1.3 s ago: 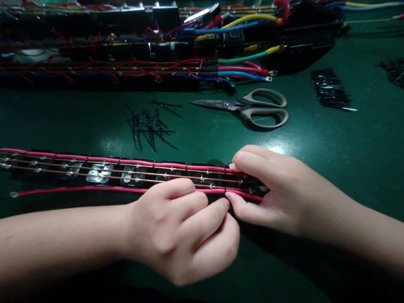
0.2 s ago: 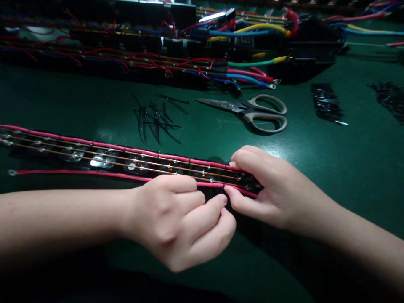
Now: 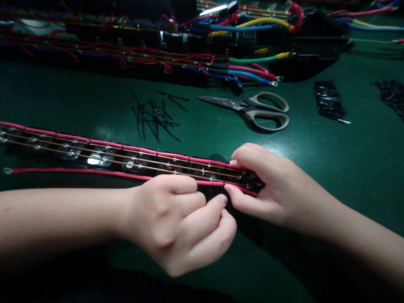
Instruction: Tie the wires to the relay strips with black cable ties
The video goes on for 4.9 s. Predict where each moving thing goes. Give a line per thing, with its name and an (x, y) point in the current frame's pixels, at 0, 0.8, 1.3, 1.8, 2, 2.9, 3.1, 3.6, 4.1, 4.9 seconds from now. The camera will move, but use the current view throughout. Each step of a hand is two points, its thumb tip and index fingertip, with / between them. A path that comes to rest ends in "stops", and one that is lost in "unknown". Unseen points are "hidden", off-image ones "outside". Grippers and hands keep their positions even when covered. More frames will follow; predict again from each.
black relay strip with red wires: (144, 166) (144, 166) (143, 167) (144, 166) (144, 164) (143, 162) (144, 163) (144, 163) (144, 162) (131, 162)
left hand: (220, 227)/(226, 215) (219, 247)/(225, 232) (215, 226)/(219, 216) (217, 230)/(219, 221) (221, 224)/(218, 217) (170, 182)/(183, 159) (168, 179)/(179, 164) (169, 176)/(177, 164) (167, 176)/(173, 161) (172, 170)/(174, 163)
right hand: (229, 184)/(236, 178) (227, 184)/(232, 173) (228, 184)/(233, 173) (229, 184)/(234, 174) (229, 185)/(234, 174) (230, 182)/(234, 175) (231, 184)/(234, 176) (228, 183)/(233, 175) (229, 183)/(233, 175) (212, 180)/(208, 171)

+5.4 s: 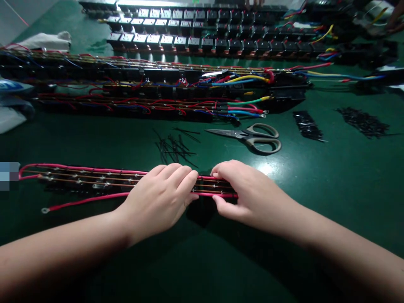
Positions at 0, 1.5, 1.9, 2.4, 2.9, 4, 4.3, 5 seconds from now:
left hand: (190, 187)/(193, 179) (165, 150)/(164, 147) (165, 154)/(166, 151) (166, 155)/(165, 154) (167, 155)/(165, 154) (164, 148)/(162, 150) (163, 144)/(161, 144) (163, 144)/(160, 145)

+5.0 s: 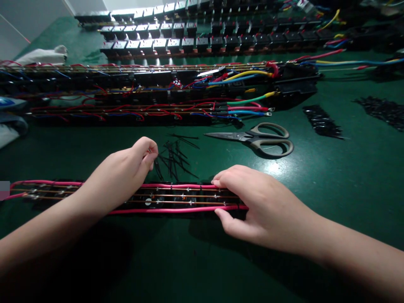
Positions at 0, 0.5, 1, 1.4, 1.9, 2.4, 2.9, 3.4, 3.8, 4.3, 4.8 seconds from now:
black cable tie: (162, 155) (160, 155) (159, 153) (156, 152) (155, 153) (155, 152) (153, 151) (152, 150) (160, 154) stops
left hand: (155, 153)/(153, 154) (152, 153)/(152, 151) (148, 151)/(149, 151) (144, 151)/(145, 151) (143, 150)/(146, 153) (143, 150)/(144, 153) (140, 146)/(142, 152) (139, 147)/(142, 148) (149, 150)/(152, 153) (144, 148)/(147, 151) (144, 150)/(148, 151)

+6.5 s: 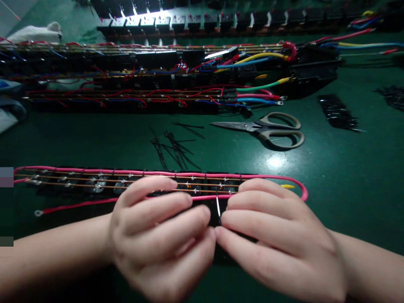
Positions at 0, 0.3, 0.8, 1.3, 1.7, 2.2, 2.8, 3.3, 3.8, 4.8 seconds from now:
black cable tie: (218, 210) (233, 185) (239, 168) (236, 170) (234, 172) (234, 171) (232, 170) (229, 170) stops
left hand: (186, 248)/(202, 233) (198, 192)/(198, 168) (203, 198)/(193, 173) (198, 198)/(191, 171) (186, 192)/(192, 173) (190, 189)/(194, 173) (194, 192)/(192, 173) (203, 194)/(199, 174) (205, 196)/(202, 175) (212, 196)/(209, 182)
right hand: (227, 243)/(217, 250) (241, 188)/(238, 186) (241, 159)/(244, 163) (239, 160)/(243, 164) (235, 160)/(239, 167) (235, 161)/(239, 167) (234, 162)/(237, 167) (225, 166)/(228, 164) (229, 166)/(243, 145) (223, 173)/(232, 162)

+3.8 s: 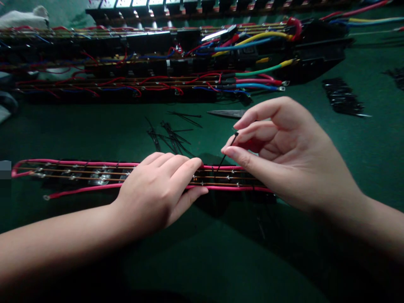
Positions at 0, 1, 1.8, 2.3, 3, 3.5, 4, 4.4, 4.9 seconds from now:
black cable tie: (227, 152) (226, 155) (222, 162) (221, 166) (219, 168) (219, 169) (218, 170) (219, 174) (217, 177)
left hand: (203, 184)/(199, 164) (210, 184)/(207, 170) (199, 181)/(217, 185) (208, 193)/(226, 203) (210, 191)/(214, 199) (209, 190)/(214, 192) (213, 191)/(212, 192) (214, 185)/(211, 187) (216, 183)/(209, 188)
right hand: (226, 152)/(241, 128) (220, 159)/(230, 148) (223, 162)/(225, 157) (223, 163)/(224, 161) (223, 164)/(224, 163) (223, 162)/(224, 164) (222, 168)/(224, 172) (221, 176)/(221, 174) (222, 181)/(222, 185)

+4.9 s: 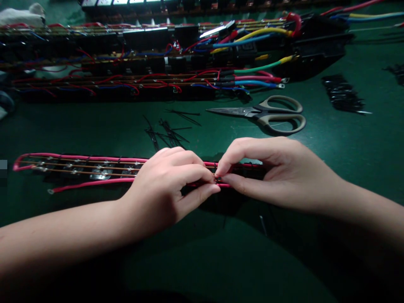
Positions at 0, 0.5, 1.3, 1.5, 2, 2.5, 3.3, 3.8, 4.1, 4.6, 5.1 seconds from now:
right hand: (220, 179)/(220, 183) (221, 180)/(219, 183) (220, 179)/(220, 183) (222, 178)/(220, 181) (221, 179)/(218, 181) (220, 178)/(218, 181) (222, 177)/(219, 182) (223, 175)/(220, 178) (224, 174)/(221, 177) (224, 171)/(220, 175) (225, 171)/(220, 173)

